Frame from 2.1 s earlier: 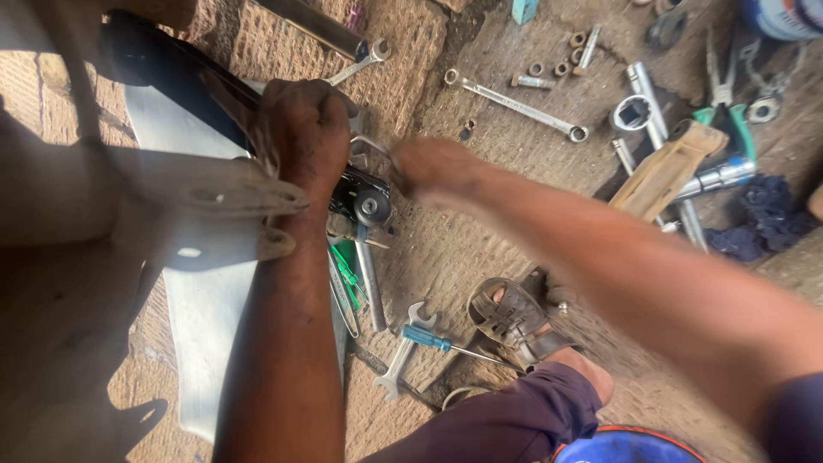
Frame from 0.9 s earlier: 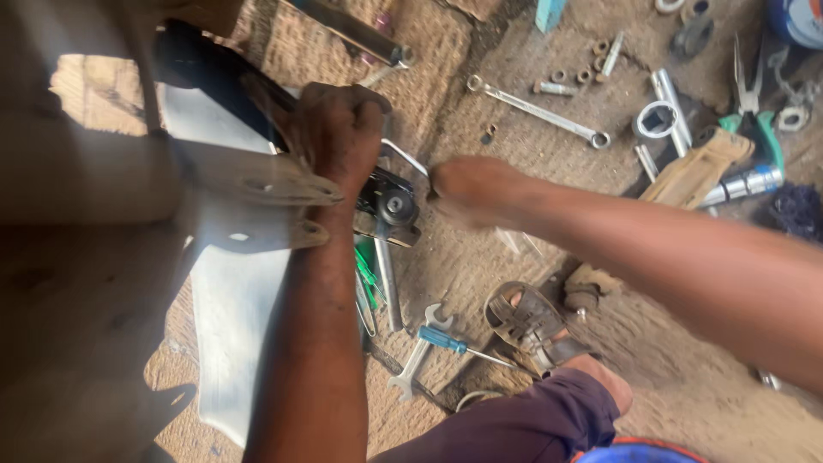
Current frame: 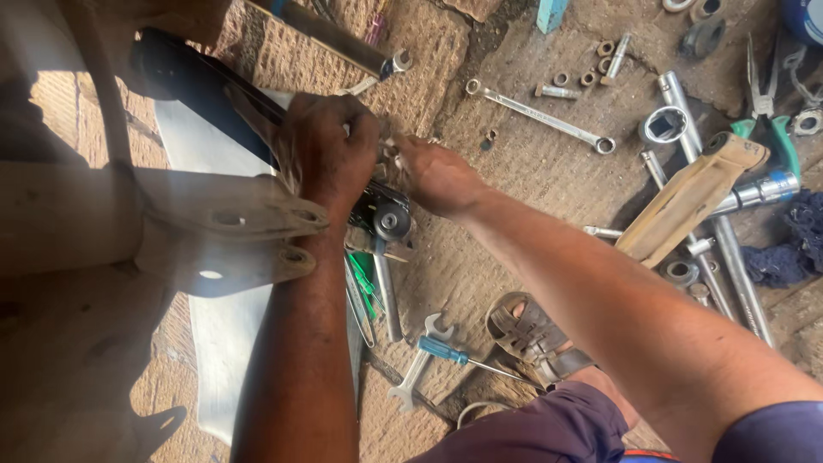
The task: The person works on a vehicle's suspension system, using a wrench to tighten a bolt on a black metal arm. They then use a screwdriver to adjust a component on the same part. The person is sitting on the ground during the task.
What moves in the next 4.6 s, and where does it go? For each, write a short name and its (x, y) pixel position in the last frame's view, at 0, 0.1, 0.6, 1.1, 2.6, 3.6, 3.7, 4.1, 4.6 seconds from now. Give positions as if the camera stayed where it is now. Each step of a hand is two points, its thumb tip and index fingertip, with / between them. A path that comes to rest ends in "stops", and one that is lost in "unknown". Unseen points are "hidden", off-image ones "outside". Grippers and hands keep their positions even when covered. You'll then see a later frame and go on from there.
long silver offset ring wrench: (401, 161) (400, 161) (452, 203) (468, 153) (444, 199) (446, 202) (450, 199) (453, 164) (394, 154)
left hand: (362, 112)/(367, 122) (361, 113)/(370, 125) (364, 102)/(374, 120) (377, 87)/(376, 110) (364, 85)/(369, 99) (359, 110)/(371, 103) (364, 102)/(374, 100) (372, 107)/(380, 121) (366, 118)/(376, 120)
right hand: (424, 165)/(396, 133) (424, 167)/(393, 132) (422, 196)/(441, 203) (467, 175)/(478, 164) (424, 198)/(445, 229) (413, 192)/(425, 202) (427, 199)/(447, 218) (451, 180)/(455, 164) (395, 157)/(389, 135)

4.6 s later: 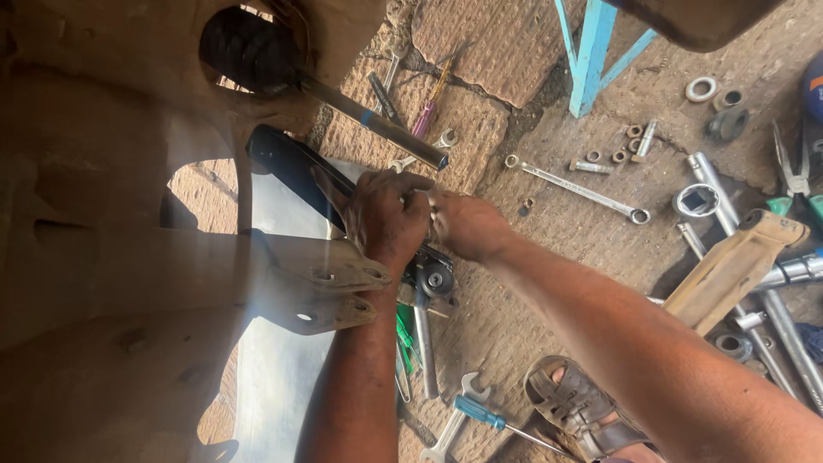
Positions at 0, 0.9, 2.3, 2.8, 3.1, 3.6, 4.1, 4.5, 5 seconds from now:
long silver offset ring wrench: (440, 219) (484, 230) (485, 233) (486, 260) (502, 260) (462, 208) (438, 229) (498, 266) (424, 227)
right hand: (441, 222)/(436, 201) (482, 242)/(486, 234) (473, 244)/(481, 230) (457, 255)/(467, 261) (462, 244)/(483, 253) (465, 219)/(457, 190) (445, 225)/(432, 209) (462, 249)/(484, 264) (444, 231)/(424, 205)

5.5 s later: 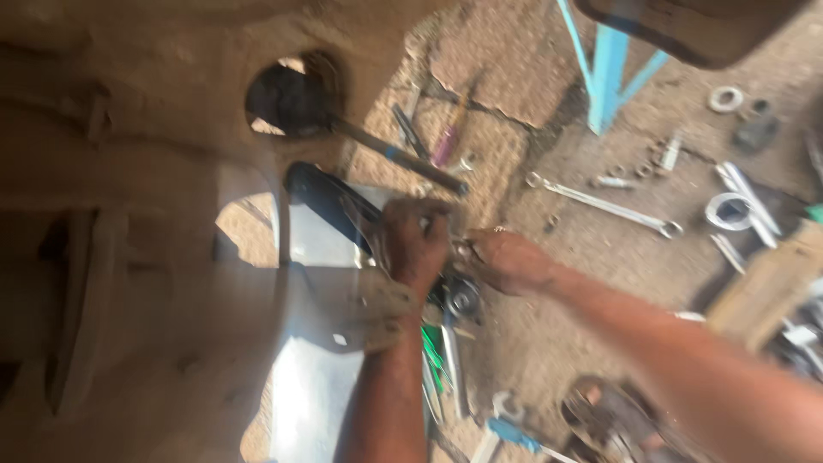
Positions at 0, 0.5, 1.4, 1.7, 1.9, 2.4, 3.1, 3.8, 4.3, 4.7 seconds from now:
long silver offset ring wrench: (473, 251) (497, 261) (508, 258) (506, 264) (540, 236) (594, 279) stops
black suspension control arm: (368, 229) (370, 221) (367, 195) (364, 199) (351, 207) (354, 219) (370, 220) (372, 218) (370, 224) (367, 224)
short silver bolt: (613, 183) (613, 183) (613, 183) (613, 183) (613, 183) (613, 183) (607, 200) (577, 175) stops
small metal nut: hidden hidden hidden hidden hidden hidden hidden (624, 150) (437, 237) (435, 231)
left hand: (439, 212)/(447, 209) (425, 203)/(441, 202) (421, 172)/(425, 175) (419, 178)/(419, 179) (414, 182)/(416, 186) (364, 210)/(370, 191) (365, 214)/(372, 198) (366, 211)/(373, 191) (372, 206)/(381, 185) (373, 205)/(384, 184)
right hand: (465, 263)/(466, 245) (489, 271)/(490, 275) (524, 284)/(551, 304) (524, 287)/(544, 297) (558, 273)/(571, 287) (636, 185)/(641, 178) (638, 196)/(630, 191) (613, 178)/(639, 189) (445, 226)/(440, 223) (438, 229)/(438, 225)

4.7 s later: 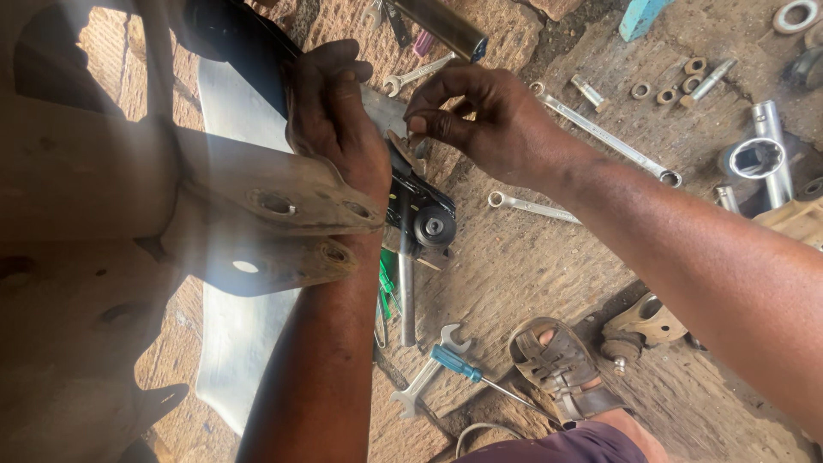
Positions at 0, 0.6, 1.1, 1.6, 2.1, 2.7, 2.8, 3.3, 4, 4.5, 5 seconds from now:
red-handled pliers: (329, 223) (329, 223) (329, 223) (329, 223) (329, 223) (329, 223) (329, 223) (329, 254) (575, 341) (589, 217) (491, 137)
black suspension control arm: (321, 111) (324, 110) (320, 105) (348, 118) (345, 114) (340, 109) (340, 109) (340, 109) (340, 109) (322, 84) (328, 92)
left hand: (332, 78)/(351, 50) (335, 74)/(353, 51) (337, 72)/(354, 49) (343, 56)/(341, 47) unknown
right hand: (416, 129)/(416, 125) (415, 129)/(411, 118) (412, 139)/(415, 137) (756, 98)/(806, 102) (742, 326)/(772, 308) (800, 406)/outside (780, 412)/(803, 403) (692, 346)/(712, 331) (626, 381)/(601, 314) (601, 271)/(603, 227) (493, 206)/(501, 129)

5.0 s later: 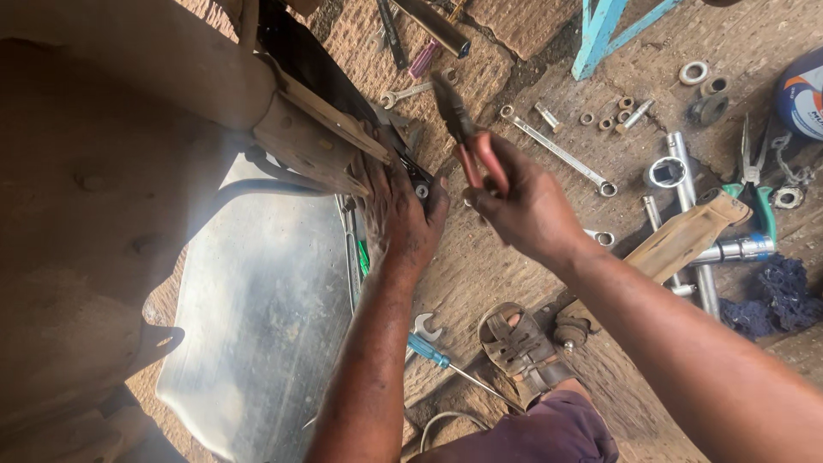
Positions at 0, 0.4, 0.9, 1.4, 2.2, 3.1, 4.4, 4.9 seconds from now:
red-handled pliers: (471, 141) (443, 137) (449, 140) (453, 154) (571, 156) (739, 263) (712, 242) (713, 247)
green-handled screwdriver: (364, 257) (364, 257) (364, 257) (364, 257) (364, 257) (371, 273) (482, 207) (457, 216)
left hand: (445, 182)/(382, 134) (447, 207)/(386, 147) (445, 204)/(389, 148) (447, 211)/(391, 151) (449, 241)/(415, 205) (376, 273)/(359, 276) (543, 229)/(515, 201) (527, 253)/(483, 203)
right hand: (469, 199)/(478, 140) (465, 191)/(452, 122) (458, 191)/(456, 132) (473, 201)/(466, 138) (596, 211)/(591, 146) (736, 319)/(774, 278) (694, 291)/(734, 257) (698, 295)/(737, 262)

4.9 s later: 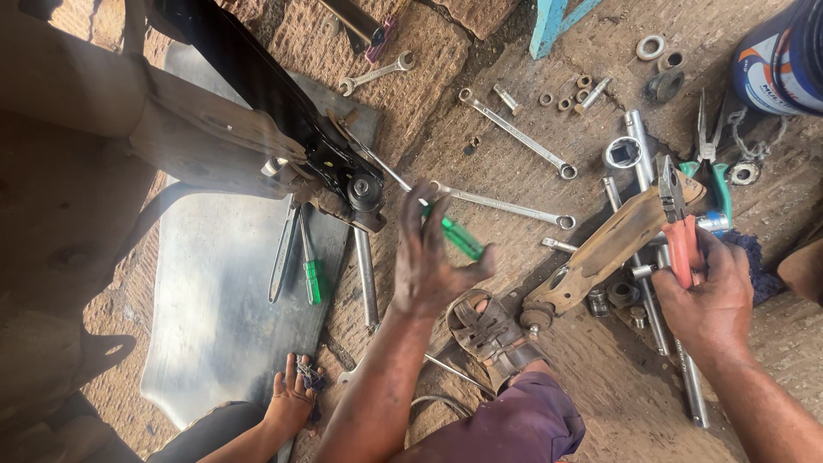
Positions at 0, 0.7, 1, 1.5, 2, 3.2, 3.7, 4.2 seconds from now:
red-handled pliers: (678, 224) (563, 177) (499, 177) (503, 170) (435, 135) (427, 132) stops
green-handled screwdriver: (422, 203) (464, 209) (485, 246) (410, 229) (412, 215) (438, 221) (458, 240) (457, 239)
left hand: (490, 239)/(444, 190) (432, 245)/(423, 229) (469, 281)/(468, 256) (405, 247)/(432, 232) (401, 229)/(433, 218) (420, 234)/(454, 226) (445, 252)/(470, 248) (445, 251)/(471, 247)
right hand: (664, 272)/(703, 237) (567, 237)/(592, 160) (498, 229)/(513, 158) (505, 226)/(511, 149) (468, 192)/(444, 128) (465, 185)/(426, 128) (459, 181)/(425, 128) (460, 187)/(422, 139)

